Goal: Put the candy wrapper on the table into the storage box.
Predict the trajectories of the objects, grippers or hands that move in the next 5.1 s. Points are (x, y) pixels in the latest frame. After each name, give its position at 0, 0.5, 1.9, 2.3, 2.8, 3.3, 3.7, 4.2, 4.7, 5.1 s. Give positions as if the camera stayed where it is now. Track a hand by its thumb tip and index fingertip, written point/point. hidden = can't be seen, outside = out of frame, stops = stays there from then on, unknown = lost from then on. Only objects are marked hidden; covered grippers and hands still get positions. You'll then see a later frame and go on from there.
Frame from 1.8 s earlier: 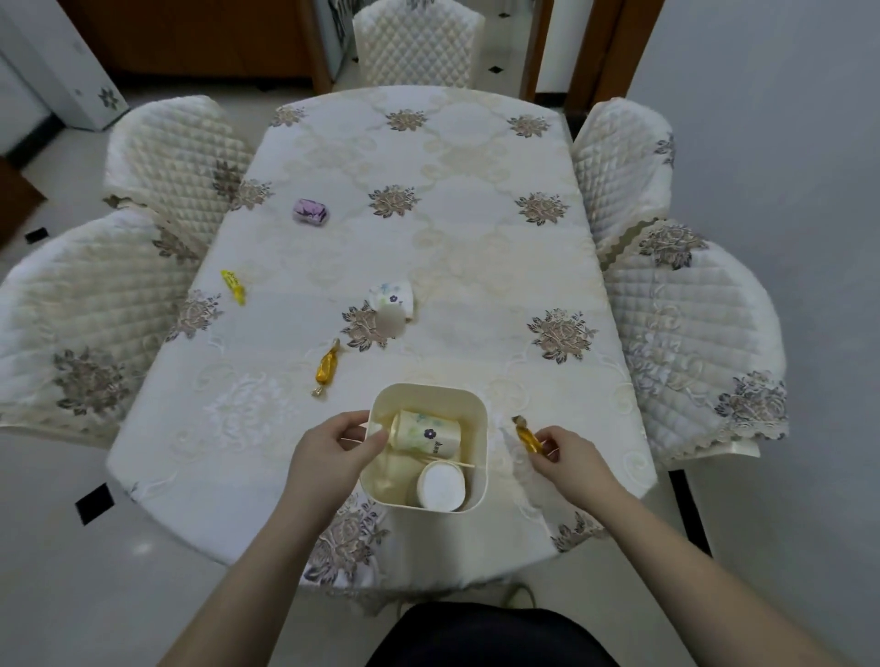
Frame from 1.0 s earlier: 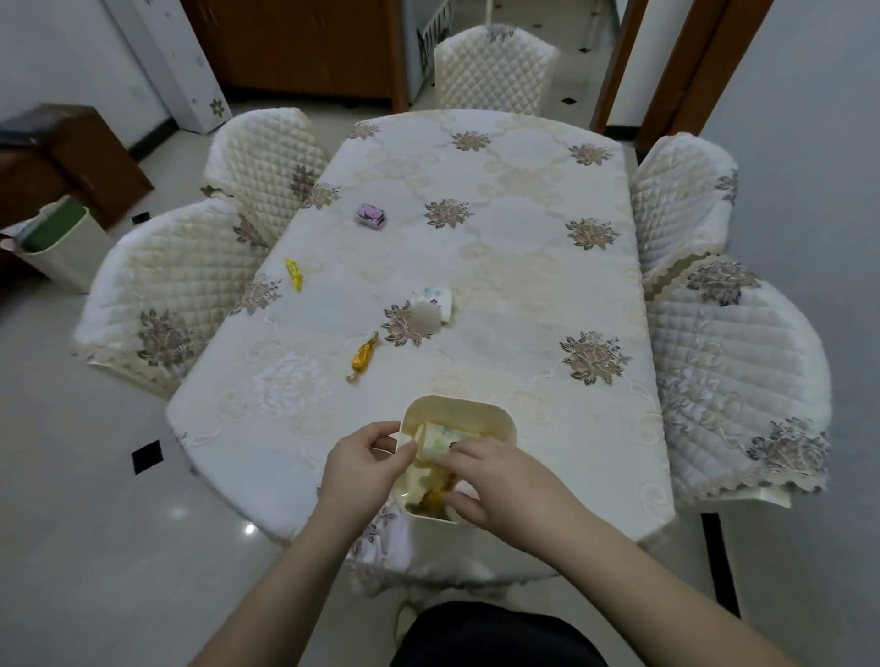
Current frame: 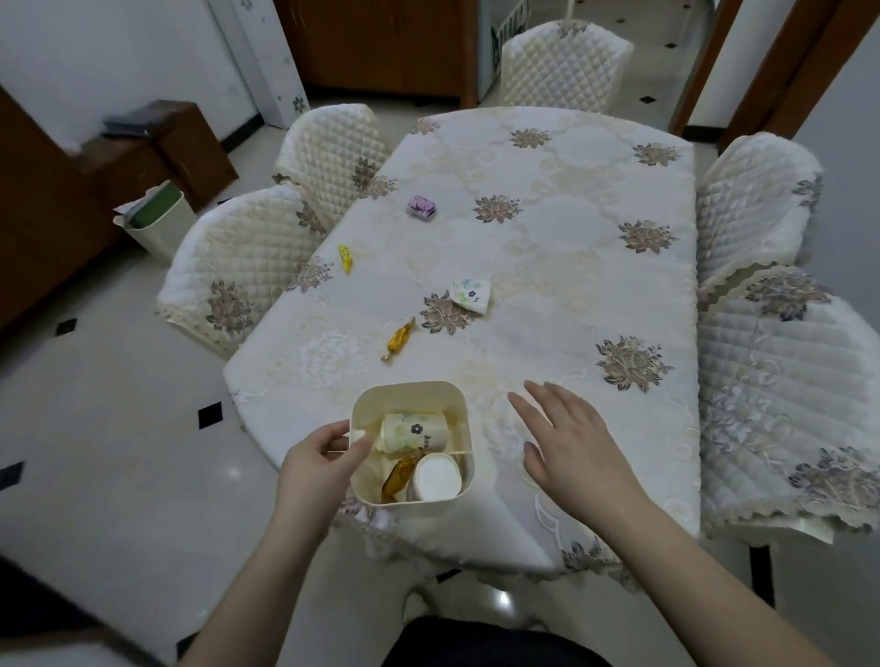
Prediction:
cream plastic storage box: (410, 444) (323, 444) (295, 354) (307, 340) stops
gold-wrapped candy: (397, 477) (308, 477) (281, 373) (291, 353) (294, 353) (292, 353) (295, 355) (287, 353) stops
gold-wrapped candy: (399, 338) (399, 338) (399, 338) (399, 338) (399, 338) (407, 345) (394, 338) (302, 325) (295, 354) (295, 357)
left hand: (370, 437)/(363, 424) (276, 441)/(274, 426) (265, 340)/(264, 335) (282, 324)/(287, 318) (288, 324)/(293, 316) stops
right hand: (533, 450)/(520, 401) (429, 438)/(431, 391) (386, 344)/(398, 312) (388, 344)/(408, 323) (388, 335)/(409, 322) (400, 346)/(410, 339) (400, 337)/(404, 328) (308, 322)/(305, 310) (296, 322)/(307, 308) (338, 328)/(352, 314)

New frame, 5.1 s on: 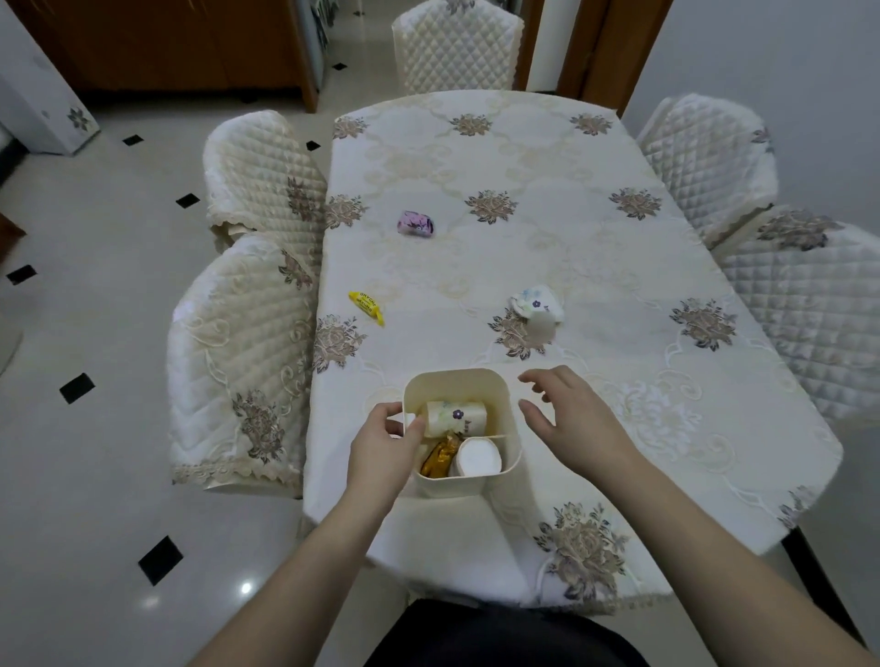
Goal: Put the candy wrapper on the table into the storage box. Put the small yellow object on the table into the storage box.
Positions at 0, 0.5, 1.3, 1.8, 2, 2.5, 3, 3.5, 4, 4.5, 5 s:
cream plastic storage box: (462, 433) (489, 406) (510, 377) (512, 375) (512, 375) (515, 375) (502, 378) (517, 380) (489, 396) (430, 434) (422, 511)
gold-wrapped candy: (436, 458) (467, 430) (501, 398) (503, 398) (504, 401) (500, 401) hidden hidden hidden hidden hidden
gold-wrapped candy: (445, 457) (474, 434) (505, 401) (506, 403) (507, 405) (505, 402) hidden hidden hidden hidden hidden
crushed floral paper cup: (538, 307) (538, 307) (538, 307) (526, 305) (532, 303) (605, 304) (535, 352) (503, 389) (470, 414) (410, 461) (412, 561)
left hand: (420, 413)/(409, 406) (452, 393)/(437, 383) (479, 368)/(468, 360) (479, 365)/(468, 359) (480, 365)/(470, 359) (482, 363)/(467, 359) (482, 359)/(468, 356) (479, 360)/(465, 360) (442, 383)/(433, 370) (377, 423)/(372, 408) (360, 519)/(352, 500)
right hand: (522, 403)/(520, 379) (565, 361)/(562, 339) (527, 323)/(519, 282) (530, 335)/(518, 294) (531, 323)/(526, 286) (595, 308)/(602, 273) (513, 377)/(535, 319) (557, 373)/(561, 338) (563, 406)/(575, 358) (513, 450)/(520, 395) (527, 504)/(522, 438)

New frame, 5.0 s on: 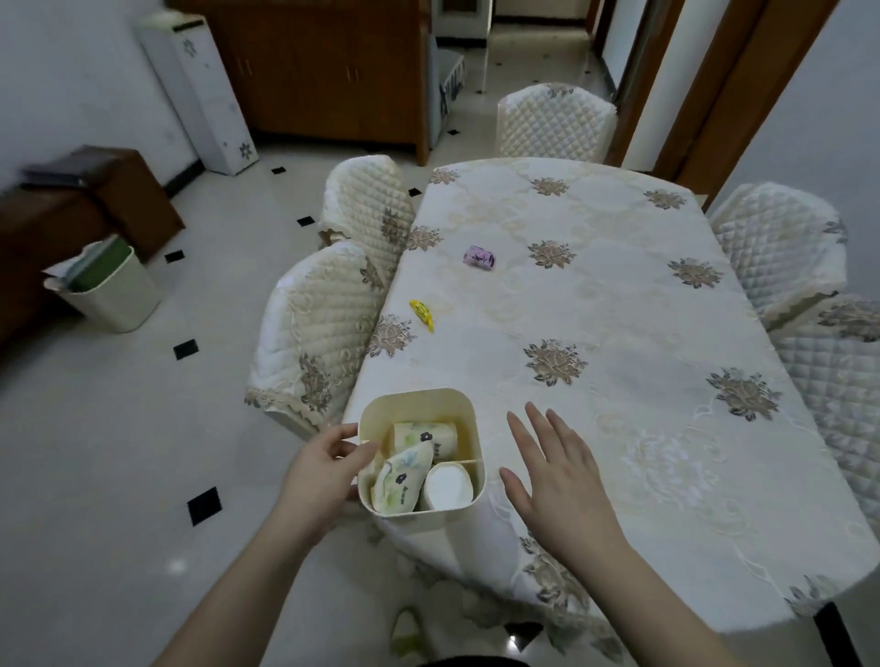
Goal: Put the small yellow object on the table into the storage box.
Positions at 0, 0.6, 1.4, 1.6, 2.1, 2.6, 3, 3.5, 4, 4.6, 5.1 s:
cream plastic storage box: (421, 454) (212, 540) outside outside outside outside (17, 290) (143, 226) (220, 171) (278, 135) (336, 147)
crushed floral paper cup: (401, 479) (195, 580) outside outside outside outside outside (124, 236) (203, 178) (266, 137) (326, 148)
left hand: (373, 442)/(371, 428) (142, 558)/(148, 536) outside outside outside outside outside (116, 217)/(122, 209) (200, 159)/(205, 152) (274, 124)/(276, 114) (337, 127)/(350, 128)
right hand: (505, 467)/(514, 415) (308, 506)/(310, 445) (48, 560)/(41, 495) (53, 524)/(40, 468) (43, 374)/(62, 346) (41, 311)/(52, 286) (44, 268)/(84, 260) (180, 225)/(208, 221) (265, 196)/(286, 184) (321, 178)/(344, 166) (348, 198)/(375, 190)

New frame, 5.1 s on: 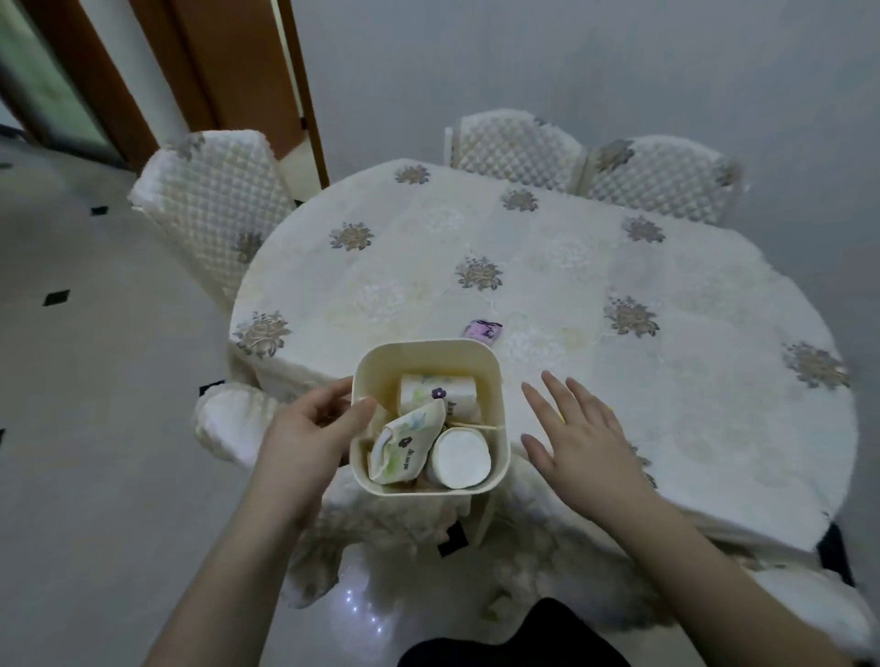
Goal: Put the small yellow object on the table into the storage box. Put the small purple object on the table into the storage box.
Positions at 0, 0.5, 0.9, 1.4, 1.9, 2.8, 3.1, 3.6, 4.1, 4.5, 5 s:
cream plastic storage box: (429, 418) (489, 373) (506, 372) (507, 373) (499, 374) (506, 374) (498, 375) (462, 379) (410, 383) (383, 351) (400, 328)
crushed floral paper cup: (406, 444) (471, 385) (487, 379) (489, 380) (479, 381) (485, 384) (478, 386) (444, 395) (390, 396) (359, 362) (379, 339)
yellow-wrapped candy: (573, 416) (573, 416) (573, 416) (573, 416) (595, 412) (513, 355) (507, 355) (470, 358) (420, 360) (392, 332) (410, 310)
left hand: (372, 402)/(370, 382) (446, 353)/(449, 339) (476, 350)/(475, 341) (480, 349)/(480, 344) (469, 352)/(470, 342) (472, 353)/(474, 344) (465, 356)/(465, 346) (425, 365)/(426, 352) (371, 366)/(371, 354) (350, 333)/(351, 321) (367, 310)/(372, 300)
right hand: (524, 434)/(528, 382) (587, 404)/(588, 356) (596, 424)/(588, 382) (589, 426)/(572, 405) (592, 417)/(593, 412) (552, 350)/(556, 330) (560, 371)/(567, 346) (543, 371)/(545, 336) (486, 371)/(495, 334) (461, 363)/(479, 329) (479, 333)/(491, 306)

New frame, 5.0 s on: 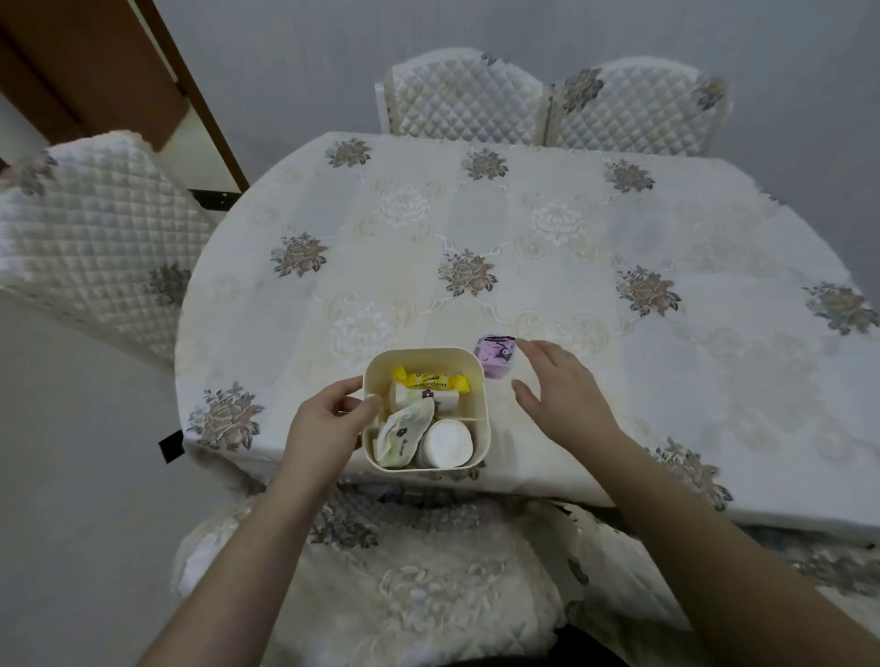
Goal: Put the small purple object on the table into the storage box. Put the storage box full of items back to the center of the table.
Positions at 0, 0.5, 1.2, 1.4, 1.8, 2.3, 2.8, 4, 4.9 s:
cream plastic storage box: (426, 411) (423, 389) (432, 393) (430, 402) (429, 413) (425, 427) (433, 453) (445, 421) (453, 395)
crushed floral paper cup: (403, 433) (406, 413) (414, 415) (414, 426) (408, 440) (400, 459) (403, 482) (402, 404) (400, 365)
yellow-wrapped candy: (430, 381) (423, 364) (431, 368) (420, 374) (431, 385) (425, 396) (439, 415) (447, 375) (463, 342)
small purple packet: (495, 355) (487, 352) (503, 330) (464, 379) (456, 424) (453, 442) (464, 470) (478, 409) (461, 376)
left hand: (377, 398)/(378, 379) (380, 382)/(372, 368) (392, 385)/(383, 370) (392, 393)/(384, 376) (384, 407)/(378, 389) (373, 420)/(370, 400) (377, 439)/(376, 416) (404, 464)/(371, 374) (379, 423)/(350, 383)
right hand: (518, 382)/(522, 342) (484, 369)/(485, 327) (488, 350)/(498, 298) (466, 402)/(452, 338) (457, 444)/(447, 348) (502, 463)/(520, 349) (470, 517)/(473, 384) (511, 397)/(491, 349) (503, 380)/(486, 326)

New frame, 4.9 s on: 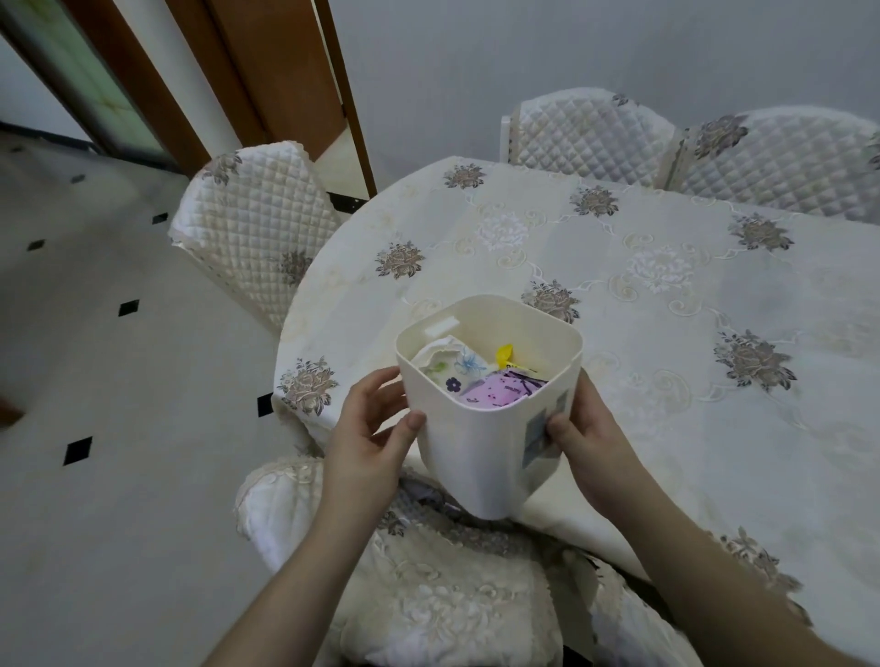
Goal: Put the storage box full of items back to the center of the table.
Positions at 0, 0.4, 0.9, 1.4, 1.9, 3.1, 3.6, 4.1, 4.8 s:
cream plastic storage box: (490, 404) (440, 416) (362, 457) outside outside outside outside (27, 243) (215, 207)
crushed floral paper cup: (448, 366) (396, 386) (311, 417) outside outside outside outside (23, 216) (221, 179)
yellow-wrapped candy: (510, 359) (469, 379) (390, 416) (29, 607) outside outside outside (51, 233) (232, 208)
small purple packet: (502, 389) (435, 407) (349, 441) outside outside outside outside (23, 237) (214, 201)
left hand: (419, 413)/(402, 371) (445, 488)/(364, 379) (346, 529)/(269, 413) outside outside outside outside (4, 270)/(12, 221) (185, 210)/(218, 182)
right hand: (537, 400)/(538, 350) (491, 412)/(487, 363) (422, 453)/(413, 393) (47, 660)/(90, 551) outside outside outside (30, 257)/(78, 226) (209, 225)/(254, 206)

